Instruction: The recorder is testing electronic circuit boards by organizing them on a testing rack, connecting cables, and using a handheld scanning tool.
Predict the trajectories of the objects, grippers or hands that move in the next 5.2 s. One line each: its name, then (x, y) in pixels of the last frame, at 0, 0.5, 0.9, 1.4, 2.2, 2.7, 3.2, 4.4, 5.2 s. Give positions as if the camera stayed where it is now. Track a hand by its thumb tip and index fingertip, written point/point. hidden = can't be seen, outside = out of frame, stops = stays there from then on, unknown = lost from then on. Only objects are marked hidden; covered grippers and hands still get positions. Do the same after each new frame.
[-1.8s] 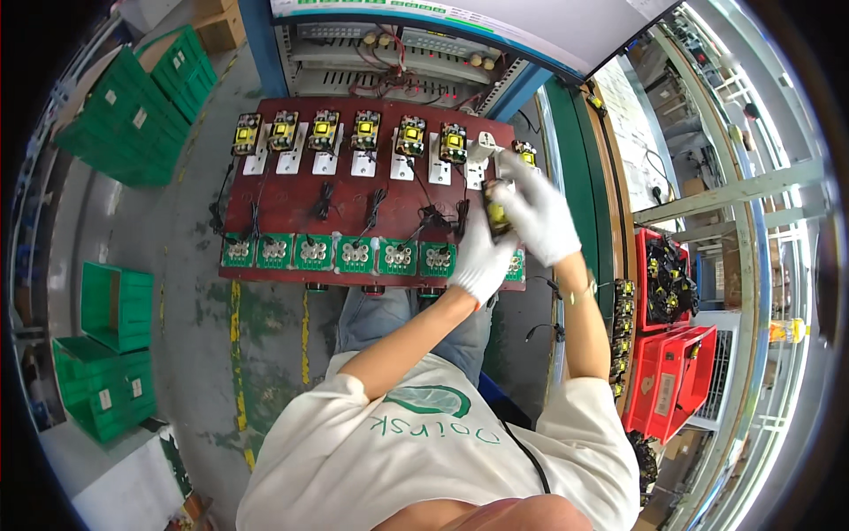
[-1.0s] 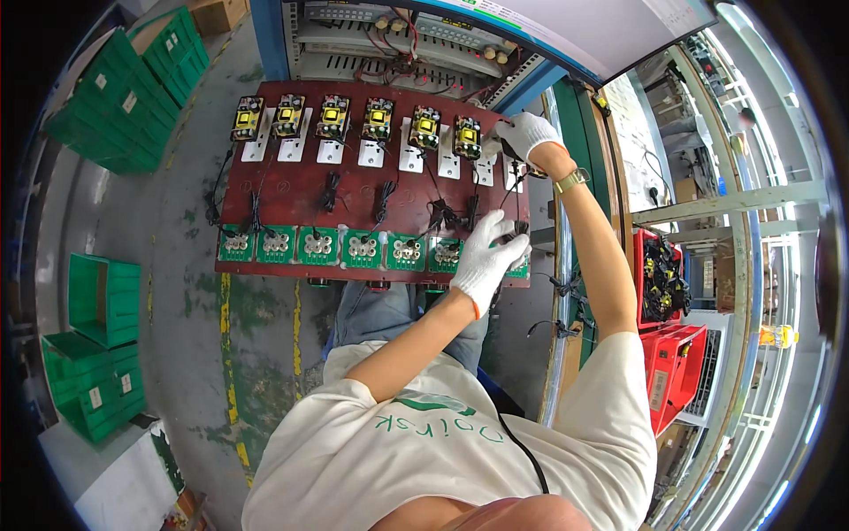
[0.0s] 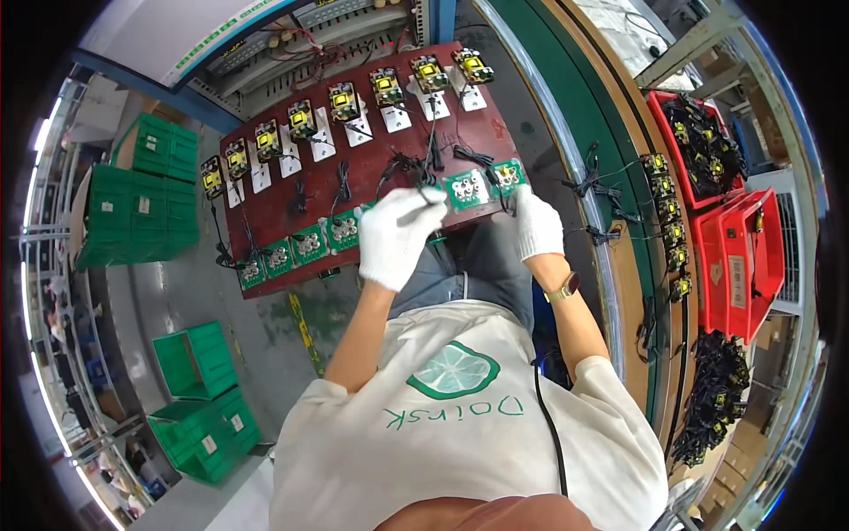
circuit board with cable: (212, 177) (212, 177) (212, 177) (212, 177) (212, 177) (212, 177) (212, 177) hidden (719, 369)
circuit board with cable: (237, 158) (237, 158) (237, 158) (237, 158) (237, 158) (237, 158) (237, 158) (232, 146) (713, 403)
circuit board with cable: (268, 139) (268, 139) (268, 139) (268, 139) (268, 139) (268, 139) (268, 139) hidden (702, 404)
circuit board with cable: (301, 119) (301, 119) (301, 119) (301, 119) (301, 119) (301, 119) (301, 119) hidden (687, 404)
left hand: (438, 212)/(440, 199) (461, 180)/(460, 169) (463, 183)/(456, 173) (451, 294)/(448, 286) (309, 241)/(303, 232) (228, 271)/(230, 267) (222, 253)/(229, 246) (238, 151)/(227, 136) (667, 360)/(715, 331)
right hand: (496, 218)/(514, 212) (538, 184)/(535, 174) (521, 163)/(522, 155) (515, 178)/(520, 164) (360, 234)/(372, 233) (271, 246)/(285, 240) (242, 232)/(259, 228) (258, 136)/(257, 128) (684, 398)/(715, 391)

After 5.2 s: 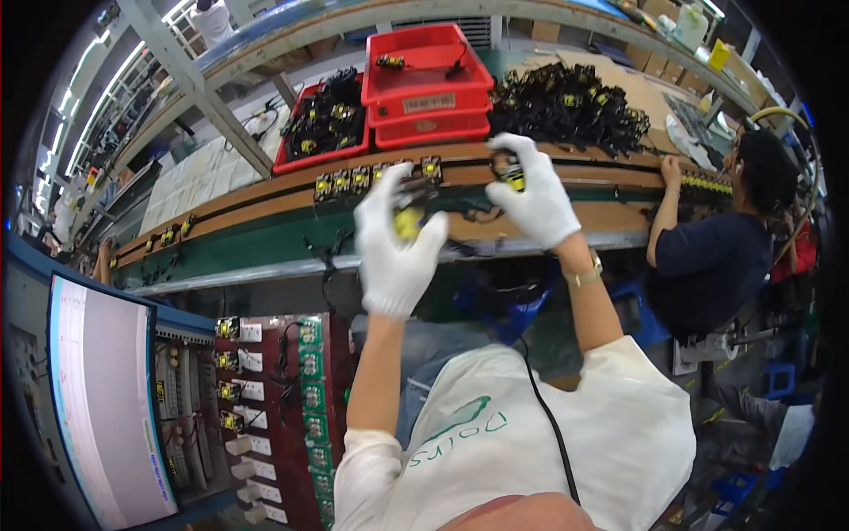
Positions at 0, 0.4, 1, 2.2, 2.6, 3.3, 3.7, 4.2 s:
circuit board with cable: (402, 199) (456, 156) hidden (532, 163) stops
circuit board with cable: (409, 222) (485, 154) (548, 163) stops
circuit board with cable: (505, 167) (527, 156) (534, 178) (566, 164) stops
circuit board with cable: (517, 179) hidden hidden (603, 173) stops
long pale blue rod: hidden hidden hidden hidden hidden (478, 7) (176, 228) (183, 227)
circuit board with cable: (324, 187) (324, 187) (324, 187) (428, 170) stops
circuit board with cable: (341, 183) (341, 183) (341, 183) (448, 169) stops
circuit board with cable: (361, 179) (361, 179) (361, 179) (469, 168) stops
circuit board with cable: (382, 174) (382, 174) (382, 174) (490, 167) stops
circuit board with cable: (402, 173) (402, 173) (402, 173) (509, 162) hidden hidden hidden hidden
circuit board with cable: (431, 169) (431, 169) hidden (530, 163) hidden hidden hidden hidden
left hand: (434, 233)/(405, 179) (494, 164)/(475, 150) (461, 146)/(443, 133) (427, 170)/(418, 166) (475, 306)/(469, 296) (407, 401)/(381, 409) stops
right hand: (498, 193)/(494, 150) (526, 157)/(532, 140) (537, 161)/(536, 151) (546, 61)/(538, 50) outside (554, 173)/(555, 177) (261, 239)/(262, 217) (231, 220)/(224, 206)

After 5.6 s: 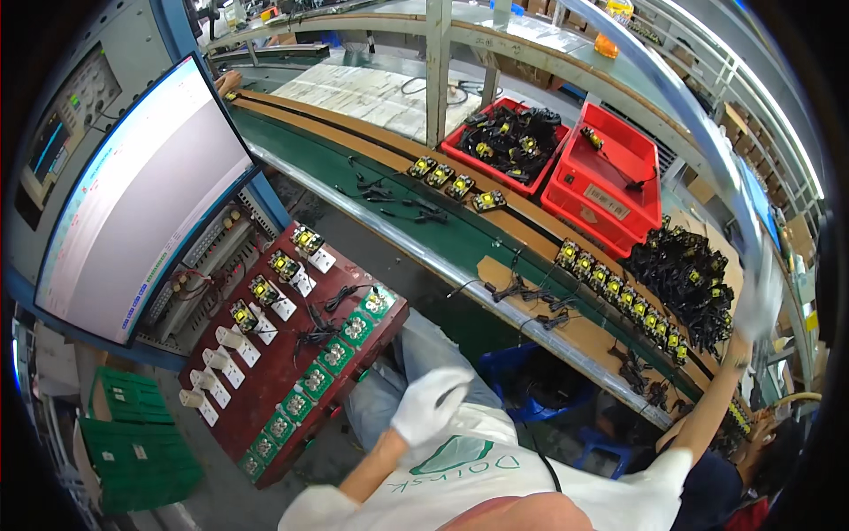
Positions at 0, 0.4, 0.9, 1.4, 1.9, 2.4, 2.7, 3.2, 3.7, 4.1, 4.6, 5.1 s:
circuit board with cable: (422, 167) (422, 167) (434, 178) (437, 173) (443, 163) (175, 415) (180, 399) (182, 398) (173, 408) (174, 418) (181, 406) (187, 402)
circuit board with cable: (440, 175) (440, 175) (440, 175) (452, 177) (464, 162) (181, 404) (188, 389) (193, 385) stops
circuit board with cable: (460, 186) (460, 186) (460, 186) (466, 180) (492, 185) (433, 383) (380, 435) (350, 429) (217, 376) (200, 358) (203, 365) (213, 364)
circuit board with cable: (488, 200) (488, 200) (487, 202) (479, 187) (514, 165) (445, 347) (396, 401) (374, 399) (258, 348) (221, 325) stops
left hand: (455, 391)/(463, 378) (433, 183)/(426, 176) (443, 174)/(420, 172) (447, 191)/(431, 184) (472, 179)/(459, 174) (180, 405)/(189, 398) (184, 392)/(190, 385) (190, 389)/(193, 385) (176, 393)/(184, 397) (169, 405)/(186, 406) (166, 400)/(174, 393) (173, 392)/(177, 384)
right hand: (755, 260)/(766, 238) (612, 131)/(624, 115) (475, 199)/(507, 193) (458, 188)/(496, 180) (508, 179)/(523, 160) (454, 361)/(419, 322) (395, 420)/(367, 374) (365, 422)/(347, 372) (233, 349)/(228, 343) (199, 333)/(202, 332) (205, 337)/(206, 328) (214, 342)/(218, 323)

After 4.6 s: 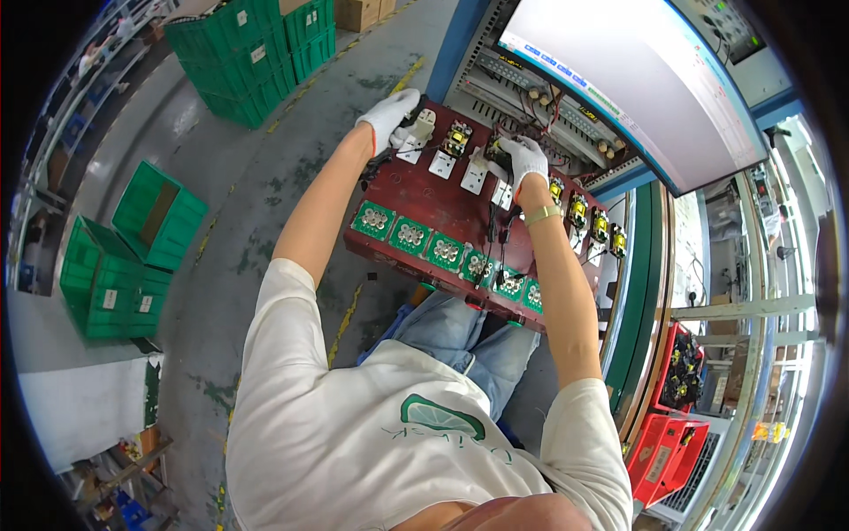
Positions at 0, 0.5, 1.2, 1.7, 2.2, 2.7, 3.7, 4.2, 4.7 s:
circuit board with cable: (409, 112) (415, 118) (422, 124) stops
circuit board with cable: (515, 149) (512, 151) (526, 158) (528, 138) (525, 152) (521, 171) stops
left hand: (412, 90)/(415, 98) (425, 99)/(426, 101) (399, 124)/(397, 113) (485, 276)/(474, 270) (464, 281)/(468, 276) (434, 234)/(432, 226) (416, 225)/(412, 220) (325, 220)/(329, 219) (328, 158)/(327, 148)
right hand: (506, 139)/(510, 138) (496, 148)/(508, 145) (527, 145)/(526, 155) (533, 147)/(531, 165) (517, 151)/(526, 167) (505, 249)/(515, 252) (477, 267)/(482, 272) (495, 259)/(493, 256) (493, 256)/(495, 250)

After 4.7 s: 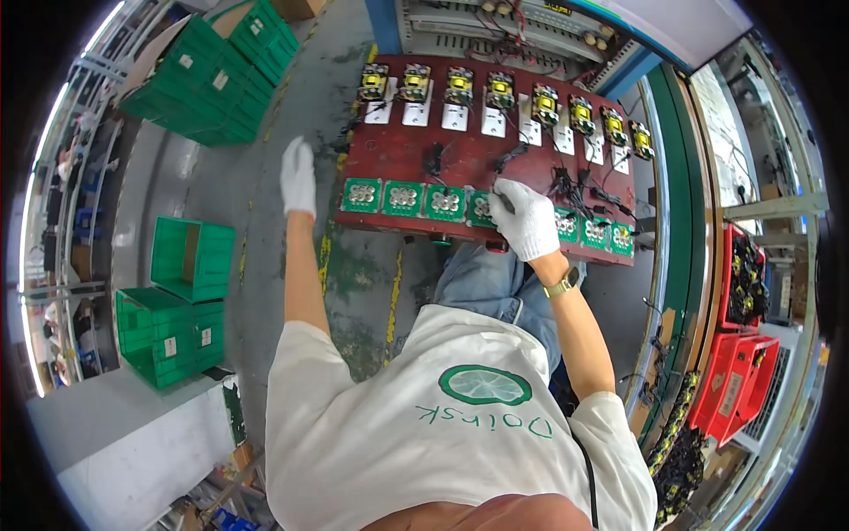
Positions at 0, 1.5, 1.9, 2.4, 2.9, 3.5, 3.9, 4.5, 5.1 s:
left hand: (305, 150)/(302, 141) (347, 141)/(354, 110) (306, 143)/(310, 135) (384, 215)/(395, 209) (347, 165)/(351, 132) (363, 166)/(370, 150) (356, 194)/(367, 183) (347, 192)/(350, 181) (350, 191)/(350, 183)
right hand: (497, 193)/(498, 186) (403, 322)/(395, 319) (402, 329)/(397, 321) (394, 216)/(391, 217) (413, 180)/(412, 177) (407, 178)/(407, 170) (403, 189)/(403, 174) (463, 311)/(461, 304) (476, 314)/(474, 305)

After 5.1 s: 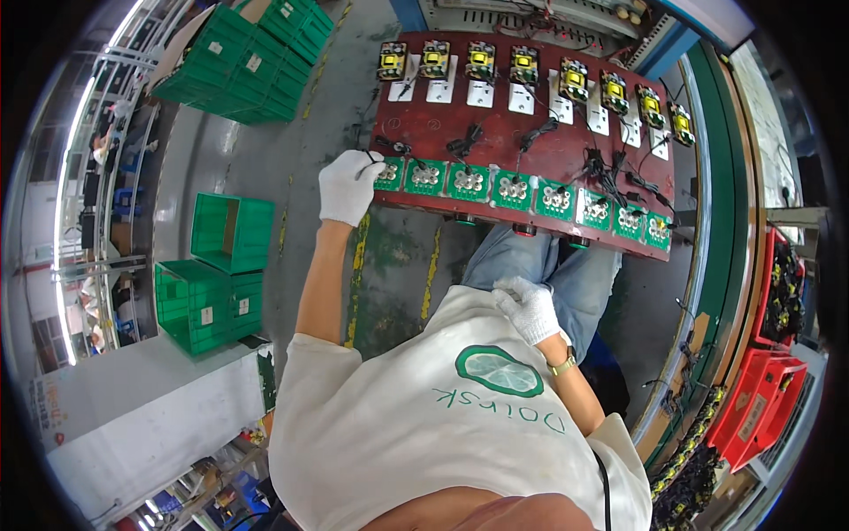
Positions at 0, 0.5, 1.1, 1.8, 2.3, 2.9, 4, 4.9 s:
circuit board with cable: (573, 80) (573, 80) (573, 80) (573, 80) (573, 80) (557, 63) (559, 42) (731, 353)
circuit board with cable: (614, 92) (614, 92) (614, 92) (614, 92) (614, 92) (593, 85) (588, 62) (715, 364)
circuit board with cable: (650, 106) (650, 106) (650, 106) (650, 106) (650, 106) (629, 101) hidden (709, 402)
circuit board with cable: (681, 123) (681, 123) (681, 123) (681, 123) (681, 123) (661, 103) hidden (695, 408)
left hand: (374, 169)/(375, 161) (437, 239)/(438, 234) (544, 193)/(551, 179) (585, 176)/(583, 168) (640, 160)/(635, 145) (609, 115)/(598, 66) (601, 88)/(590, 46) (705, 364)/(727, 361)
right hand: (500, 298)/(500, 288) (531, 303)/(532, 294) (617, 199)/(621, 200) (660, 211)/(663, 215) (687, 179)/(687, 173) (623, 128)/(621, 79) (729, 300)/(739, 318) (713, 385)/(718, 399)

